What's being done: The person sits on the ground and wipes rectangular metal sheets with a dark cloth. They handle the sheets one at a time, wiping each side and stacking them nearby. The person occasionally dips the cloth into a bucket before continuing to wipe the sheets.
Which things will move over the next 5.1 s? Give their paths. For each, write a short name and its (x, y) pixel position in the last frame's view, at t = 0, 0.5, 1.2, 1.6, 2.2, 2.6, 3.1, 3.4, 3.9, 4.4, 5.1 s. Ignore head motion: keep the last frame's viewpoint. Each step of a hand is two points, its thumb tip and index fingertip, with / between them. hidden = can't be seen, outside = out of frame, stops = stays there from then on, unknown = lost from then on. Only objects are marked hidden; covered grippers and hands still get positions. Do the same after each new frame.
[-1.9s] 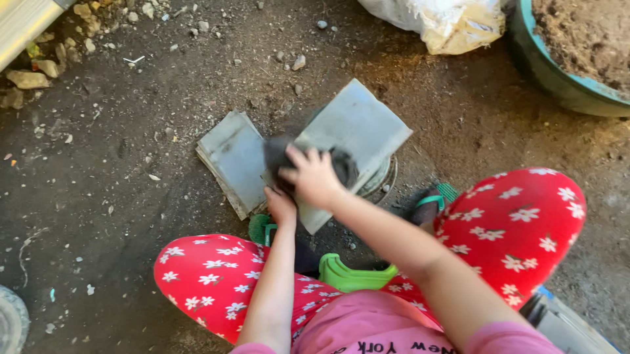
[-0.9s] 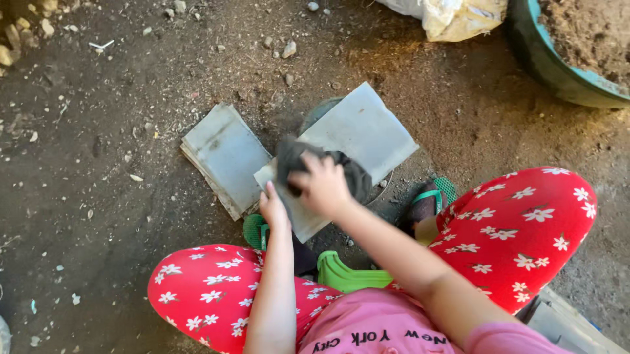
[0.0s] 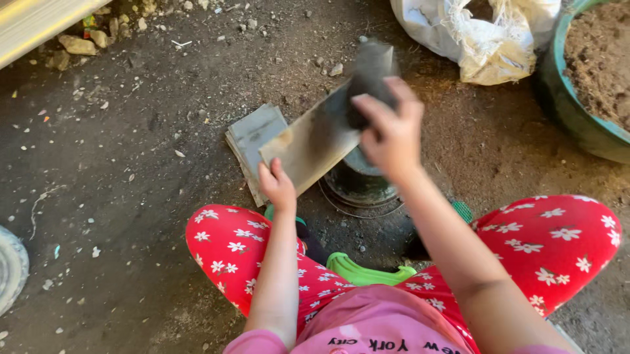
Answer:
dark cloth: (371, 81) (439, 82) (384, 120) (354, 140) (364, 149) (364, 149) (364, 149) (364, 149) (364, 149) (365, 148) (370, 151)
rectangular metal sheet: (323, 133) (345, 126) (329, 117) (262, 77) outside outside outside outside hidden hidden hidden
rectangular metal sheet: (256, 143) (256, 143) (256, 143) (256, 143) (256, 143) (256, 143) (256, 143) (256, 143) (256, 143) (256, 143) (269, 150)
left hand: (276, 160)/(275, 161) (289, 154)/(286, 162) (260, 156)/(265, 154) (243, 166)/(244, 156) (343, 148)/(350, 142) (335, 138)/(341, 133) (319, 139)/(326, 131) (312, 146)/(311, 138) (297, 180)/(296, 180) (279, 198)/(265, 202) (284, 192)/(266, 203)
right hand: (375, 130)/(364, 103) (441, 61)/(437, 36) (411, 100)/(411, 85) (368, 146)/(372, 119) outside outside outside outside (375, 167)/(379, 140) (364, 170)/(364, 151) (368, 177)/(367, 155)

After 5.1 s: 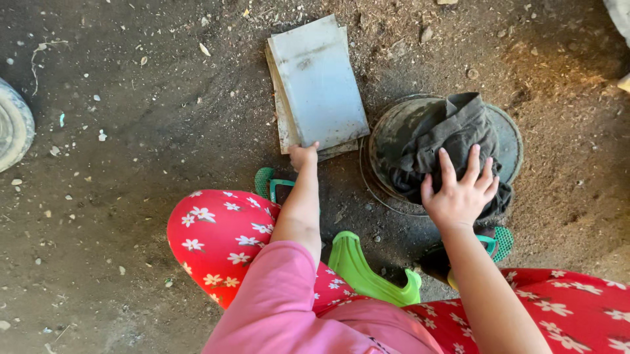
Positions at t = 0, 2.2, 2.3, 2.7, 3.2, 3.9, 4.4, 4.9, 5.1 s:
dark cloth: (448, 146) hidden (554, 111) (490, 96) (391, 160) outside outside (405, 166) (469, 162)
rectangular metal sheet: (318, 84) (465, 146) (459, 147) (438, 151) (451, 136) (493, 111) (480, 125) (453, 138) (440, 145)
left hand: (317, 135)/(294, 139) (370, 152)/(372, 152) (369, 150)/(367, 149) (357, 147)/(360, 147) (357, 143)/(362, 140) (380, 107)/(381, 97) (368, 118)/(367, 108) (352, 143)/(357, 142) (355, 145)/(360, 143)

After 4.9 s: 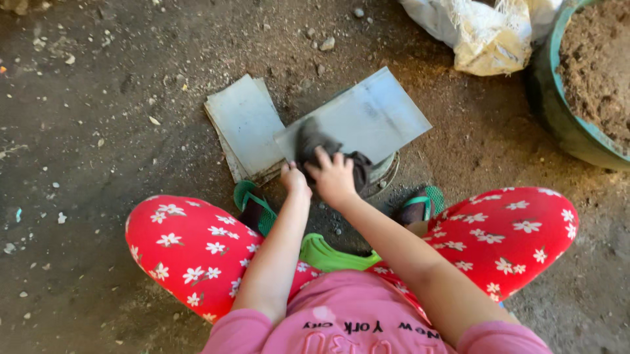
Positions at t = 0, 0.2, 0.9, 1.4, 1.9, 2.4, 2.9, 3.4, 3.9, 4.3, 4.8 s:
dark cloth: (325, 150) (370, 136) (463, 49) (493, 70) (429, 83) (375, 95) (324, 135) (470, 85) (358, 59) (446, 121) (432, 126)
rectangular metal sheet: (354, 125) (348, 133) (353, 131) (350, 129) (339, 144) (342, 155) (346, 141) (335, 115) (330, 99) (356, 113) (356, 140)
left hand: (286, 155)/(291, 154) (288, 155)/(293, 154) (416, 33)/(439, 32) (404, 123)/(410, 103) (279, 103)/(264, 111) (273, 146)/(271, 158) (270, 144)/(269, 152) (259, 116)/(265, 120) (262, 106)/(262, 114) (277, 144)/(279, 135) (288, 171)/(286, 167)
right hand: (323, 171)/(311, 158) (373, 157)/(357, 144) (467, 81)/(451, 59) (505, 67)/(501, 37) (433, 86)/(421, 65) (367, 103)/(360, 95) (327, 146)/(312, 128) (476, 87)/(474, 59) (364, 78)/(350, 59) (460, 97)/(448, 86) (443, 105)/(440, 87)

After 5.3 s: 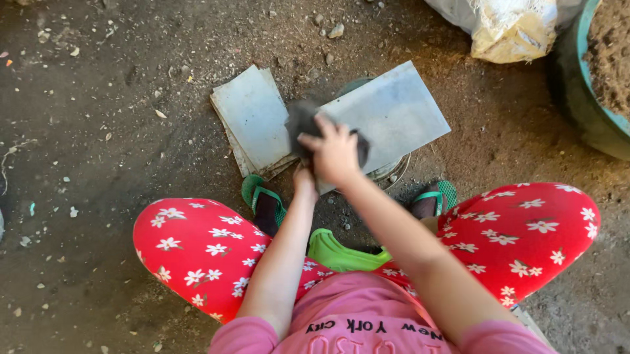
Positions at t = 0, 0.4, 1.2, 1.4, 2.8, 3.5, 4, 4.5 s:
dark cloth: (317, 133) (416, 98) (381, 107) (458, 115) (371, 111) (322, 122) (447, 133) (342, 150)
rectangular metal sheet: (374, 123) (356, 142) (342, 135) (350, 119) (358, 137) (362, 137) (362, 136) (361, 125)
left hand: (304, 158)/(309, 152) (306, 155)/(311, 154) (286, 146)/(276, 143) (286, 124)/(276, 127) (306, 150)/(298, 145) (291, 142)/(285, 148) (294, 135)/(291, 142) (300, 136)/(303, 133)
right hand: (322, 151)/(306, 138) (409, 108)/(399, 93) (371, 123)/(354, 110) (450, 107)/(447, 94) (377, 130)/(367, 119) (314, 132)/(305, 122) (455, 105)/(453, 89) (345, 170)/(327, 154)

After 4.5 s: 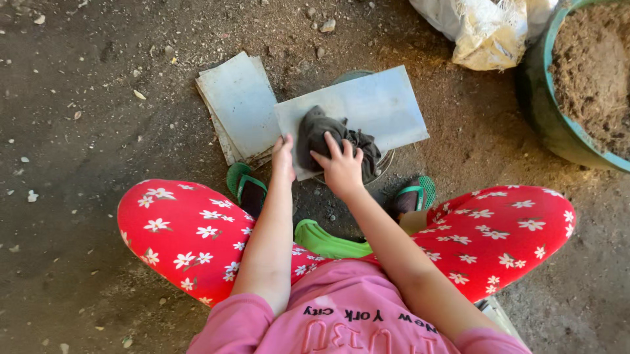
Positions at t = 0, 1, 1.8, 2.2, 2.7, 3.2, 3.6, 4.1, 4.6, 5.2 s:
dark cloth: (332, 141) (427, 89) (330, 32) (444, 85) (388, 116) (388, 116) (388, 116) (388, 116) (388, 116) (384, 107)
rectangular metal sheet: (349, 118) (351, 106) (354, 72) (334, 72) (374, 30) (626, 303) outside outside hidden hidden
left hand: (290, 125)/(292, 122) (303, 121)/(302, 116) (286, 107)/(285, 89) (264, 103)/(259, 93) (298, 116)/(294, 108) (308, 122)/(310, 117) (287, 138)/(289, 141) (296, 137)/(296, 137) (275, 157)/(270, 154) (257, 158)/(235, 158)
right hand: (335, 159)/(319, 142) (419, 105)/(411, 86) (368, 70)/(347, 48) (452, 58)/(448, 34) (366, 107)/(370, 90) outside outside outside (462, 178)/(467, 161) (362, 128)/(362, 111)

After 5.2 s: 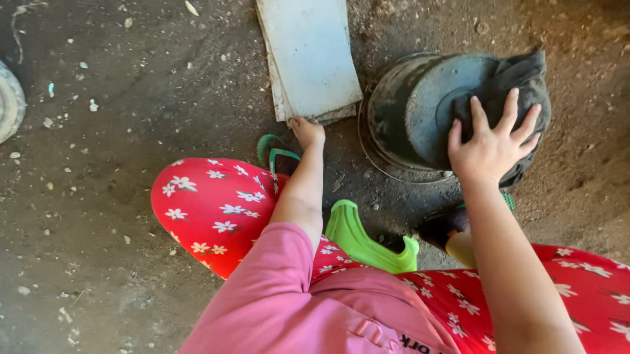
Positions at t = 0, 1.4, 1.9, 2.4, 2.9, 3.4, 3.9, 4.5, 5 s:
dark cloth: (507, 103) (501, 99) (553, 101) (395, 114) outside (574, 52) outside outside outside
rectangular metal sheet: (310, 54) (285, 25) (388, 36) (465, 93) (439, 109) (429, 111) (453, 85) (457, 103) (432, 116)
left hand: (314, 114)/(289, 109) (308, 43)/(304, 38) (341, 116)/(340, 95) (369, 135)/(372, 122) (359, 127)/(363, 118) (351, 124)/(355, 120) (412, 162)/(408, 167) (573, 65)/(586, 17) (459, 48)/(428, 2)
right hand: (461, 129)/(471, 104) (451, 112)/(469, 87) (562, 100)/(606, 65) (396, 142)/(391, 113) outside (549, 62)/(548, 42) outside outside outside

